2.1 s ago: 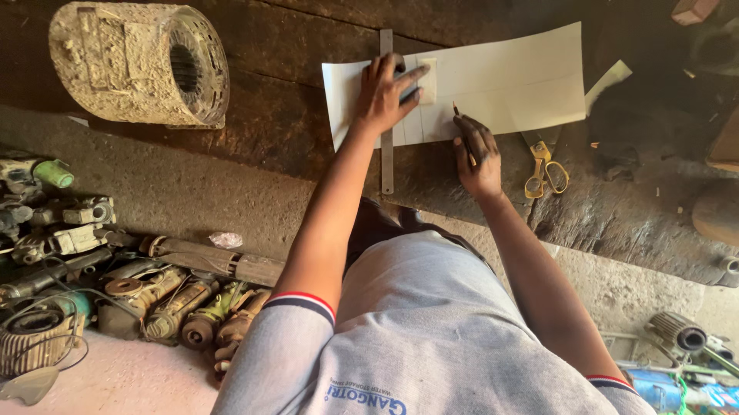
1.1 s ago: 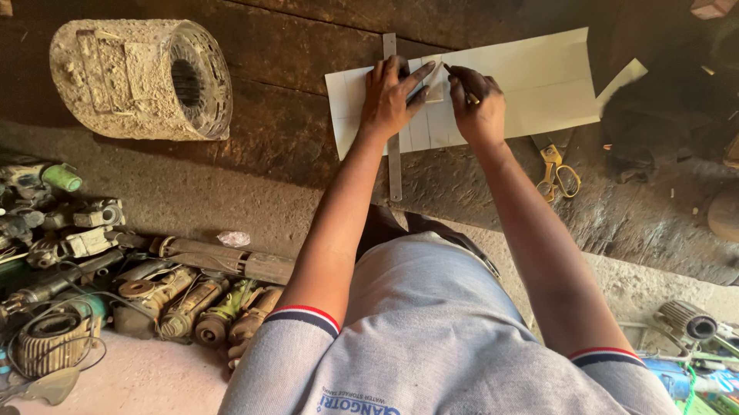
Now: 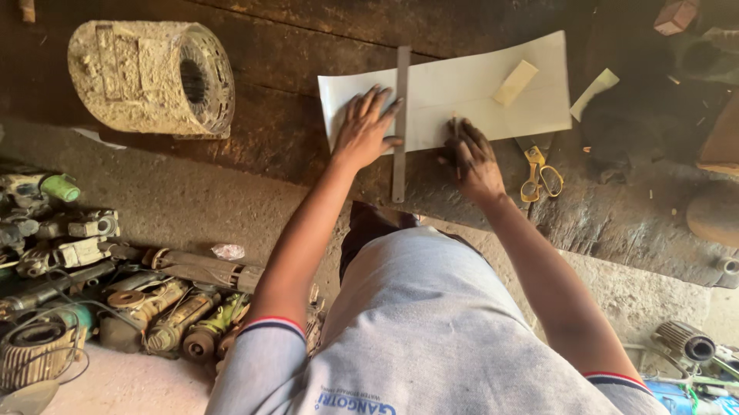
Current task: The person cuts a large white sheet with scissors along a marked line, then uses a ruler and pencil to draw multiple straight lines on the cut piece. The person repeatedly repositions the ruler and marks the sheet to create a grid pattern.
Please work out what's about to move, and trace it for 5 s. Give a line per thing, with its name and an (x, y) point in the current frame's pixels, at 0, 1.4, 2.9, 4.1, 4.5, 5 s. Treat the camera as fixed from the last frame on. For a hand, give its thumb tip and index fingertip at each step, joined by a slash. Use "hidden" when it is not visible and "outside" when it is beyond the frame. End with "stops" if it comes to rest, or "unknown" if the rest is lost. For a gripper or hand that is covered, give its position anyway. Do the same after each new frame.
steel ruler: (401, 124) (408, 104) (408, 103) (412, 101) (349, 78) (332, 73)
pencil: (457, 144) (447, 144) (449, 139) (448, 180) (459, 136) (427, 159)
small rectangular paper template: (515, 83) (515, 83) (515, 83) (515, 83) (438, 149) (413, 177)
large white sheet with pencil lines: (448, 99) (431, 99) (416, 96) stops
left hand: (402, 143)/(397, 98) (413, 142)/(402, 79) (415, 154)/(400, 80) (413, 152)/(402, 76) (361, 130)/(364, 92) (396, 153)/(394, 137)
right hand: (441, 159)/(448, 137) (425, 173)/(441, 143) (442, 151)/(443, 124) (449, 181)/(443, 163) (453, 156)/(448, 138) (434, 180)/(426, 163)

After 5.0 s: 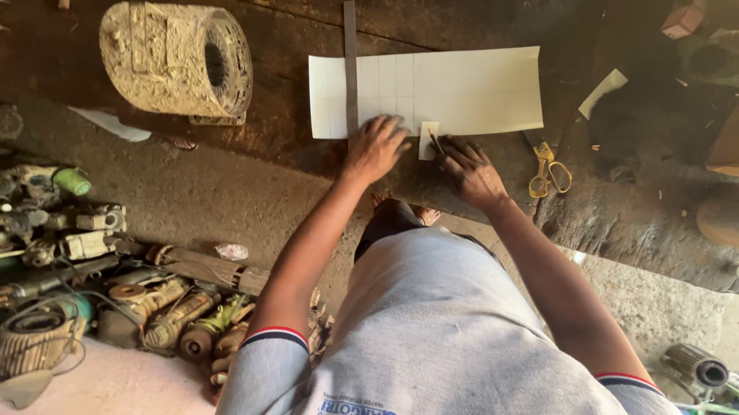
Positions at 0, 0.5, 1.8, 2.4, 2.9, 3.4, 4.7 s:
steel ruler: (351, 78) (351, 78) (351, 78) (351, 78) (351, 78) (351, 78) (409, 97)
pencil: (440, 149) (451, 138) (430, 127) (445, 117) (441, 111) (429, 49) (434, 137)
small rectangular paper template: (428, 141) (417, 131) (413, 127) (411, 62) (409, 57) (410, 58) (479, 84)
large white sheet with pencil lines: (426, 93) (426, 93) (426, 93) (426, 93) (426, 93) (426, 93) (410, 103)
left hand: (409, 145)/(407, 129) (411, 142)/(415, 116) (403, 139)/(408, 110) (401, 71)/(404, 40) (400, 64)/(403, 35) (400, 67)/(404, 34) (404, 133)/(400, 78)
right hand: (447, 170)/(438, 153) (442, 145)/(443, 129) (423, 122)/(424, 111) (441, 110)/(441, 103) (437, 106)/(437, 98) (422, 47)/(421, 35) (410, 163)/(426, 132)

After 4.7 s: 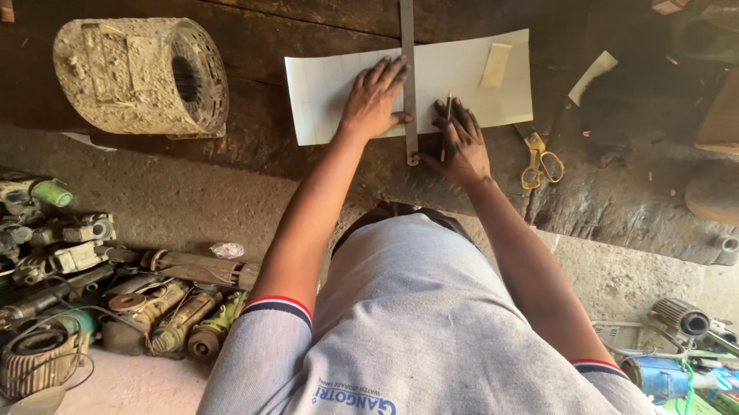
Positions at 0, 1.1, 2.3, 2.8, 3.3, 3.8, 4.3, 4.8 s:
steel ruler: (409, 81) (406, 88) (400, 96) (398, 95) (399, 93) (359, 86) stops
pencil: (446, 127) (442, 128) (422, 133) (413, 65) (483, 82) (441, 155) (452, 153) (465, 159)
small rectangular paper template: (495, 66) (495, 66) (495, 66) (495, 66) (490, 62) (431, 135) stops
left hand: (412, 123)/(406, 65) (401, 128)/(399, 60) (399, 139)/(395, 63) (396, 136)/(394, 67) (399, 135)/(394, 59) (366, 124)/(372, 100) (424, 152)/(428, 127) (423, 147)/(427, 121)
right hand: (421, 155)/(437, 123) (417, 157)/(434, 128) (419, 144)/(413, 115) (410, 80)/(403, 49) (477, 99)/(469, 74) (439, 169)/(433, 147) (446, 166)/(448, 145) (458, 154)/(456, 143)

